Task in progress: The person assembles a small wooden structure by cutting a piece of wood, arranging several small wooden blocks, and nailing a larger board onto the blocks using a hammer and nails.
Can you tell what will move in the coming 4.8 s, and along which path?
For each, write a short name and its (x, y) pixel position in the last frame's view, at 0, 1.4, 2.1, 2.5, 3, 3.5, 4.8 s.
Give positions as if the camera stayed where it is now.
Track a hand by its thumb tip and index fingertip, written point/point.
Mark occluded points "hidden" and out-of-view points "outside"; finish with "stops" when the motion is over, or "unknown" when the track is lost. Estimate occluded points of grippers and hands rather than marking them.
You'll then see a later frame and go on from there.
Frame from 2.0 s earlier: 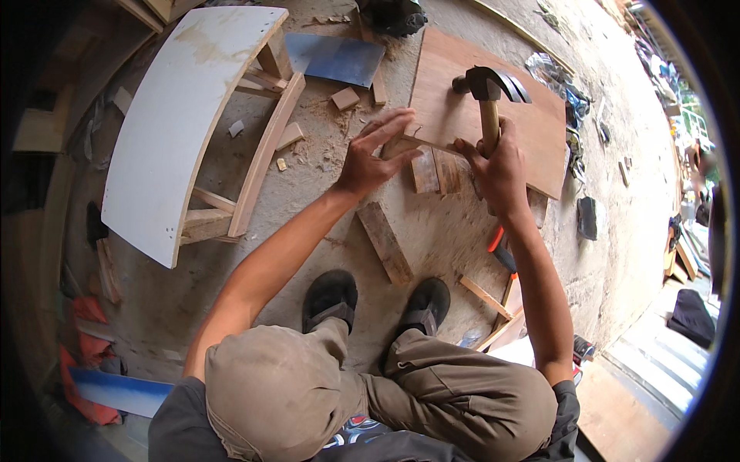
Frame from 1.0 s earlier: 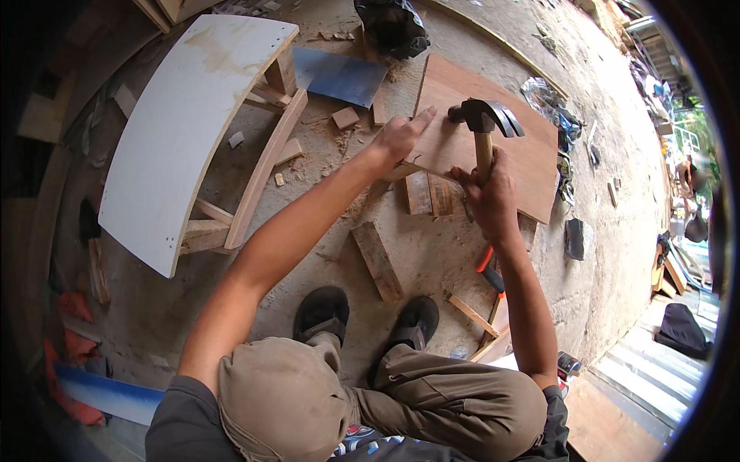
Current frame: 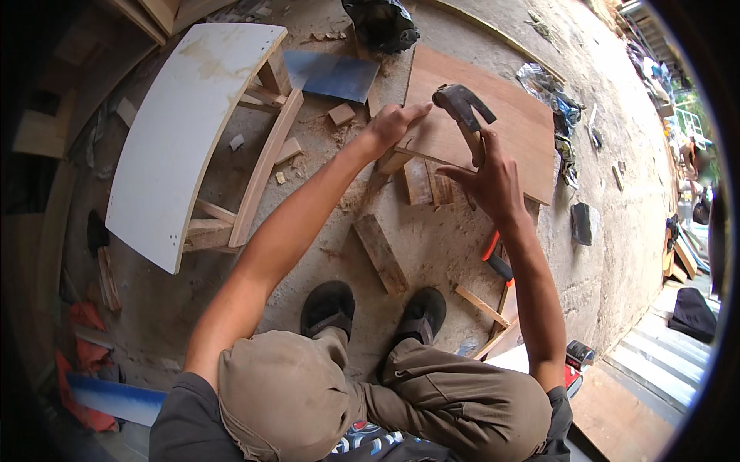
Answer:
claw hammer with wooden handle: (472, 133) (471, 132) (469, 131) (472, 132) (473, 146) (463, 162) (452, 171)
left hand: (425, 102)/(428, 117) (421, 163)/(409, 118) (410, 149)/(411, 116) (430, 95)/(417, 122) stops
right hand: (442, 165)/(475, 138) (456, 173)/(477, 151) (455, 172)/(474, 150) (455, 173)/(475, 150) (463, 174)/(469, 172) (459, 188)/(468, 171) (449, 195)/(459, 185)

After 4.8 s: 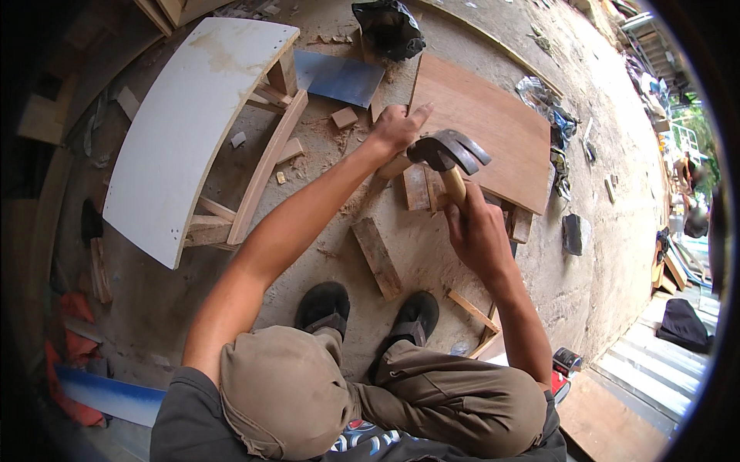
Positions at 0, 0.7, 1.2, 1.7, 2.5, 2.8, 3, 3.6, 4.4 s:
claw hammer with wooden handle: (453, 179) (457, 174) (483, 157) (450, 172) (467, 225) (428, 256) (430, 255) (441, 260) (441, 260)
left hand: (432, 106)/(417, 133) (426, 103)/(416, 129) (426, 102)/(427, 120) (428, 105)/(426, 125) (393, 129)/(408, 121) (413, 136)/(404, 109) (410, 101)/(407, 110) (409, 126)/(407, 120) (407, 138)/(399, 132)
right hand: (449, 202)/(459, 192) (452, 197)/(464, 189) (460, 183)/(473, 178) (444, 197)/(456, 188) (450, 236)/(458, 231) (433, 265)/(443, 255) (435, 258)/(444, 243) (532, 181)/(531, 188) (513, 199)/(529, 189)

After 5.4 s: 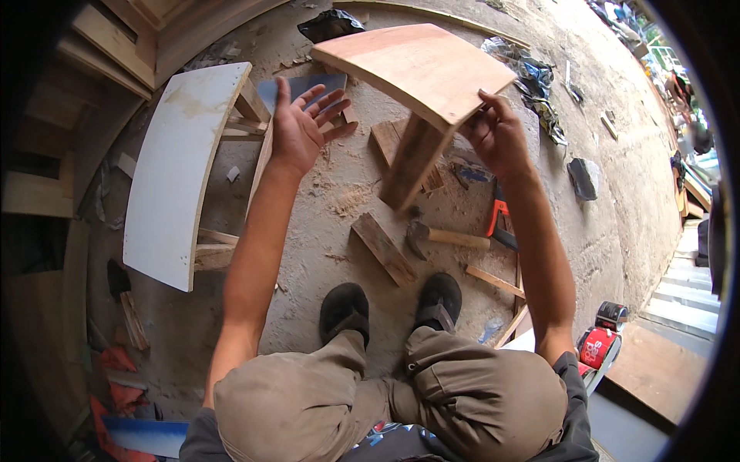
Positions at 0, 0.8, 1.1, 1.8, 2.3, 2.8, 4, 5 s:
brown plywood board with wooden leg: (416, 69) (323, 75) (324, 85) (382, 92) (356, 110) (347, 103) (583, 135) (532, 135)
left hand: (278, 78)/(326, 87) (337, 112)/(329, 89) (362, 114)/(353, 95) (236, 171)/(289, 133) (267, 112)/(285, 101) (256, 116)/(276, 102) (484, 85)/(465, 82) (496, 134)/(469, 107)
right hand: (485, 93)/(468, 94) (474, 114)/(455, 117) (424, 99)/(408, 99) (499, 74)/(477, 74) (469, 79)/(454, 90) (471, 74)/(460, 78) (598, 173)/(593, 173) (567, 197)/(542, 182)

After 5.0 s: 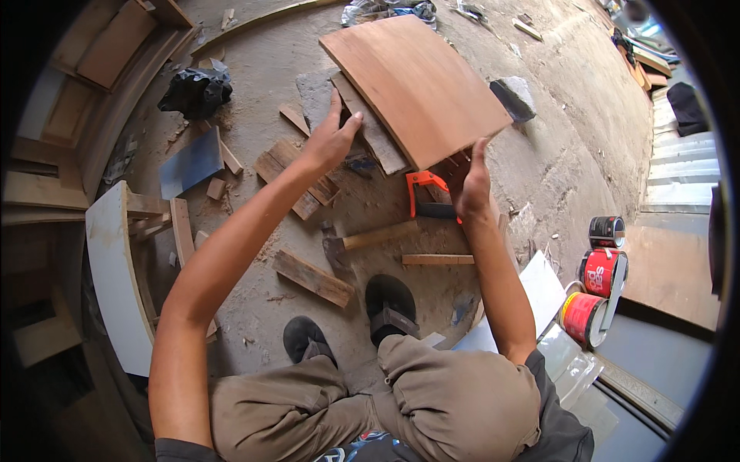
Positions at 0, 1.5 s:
brown plywood board with wooden leg: (414, 88) (437, 52)
left hand: (363, 113)/(332, 95) (384, 180)/(363, 102)
right hand: (486, 139)/(451, 133) (464, 134)/(491, 119)

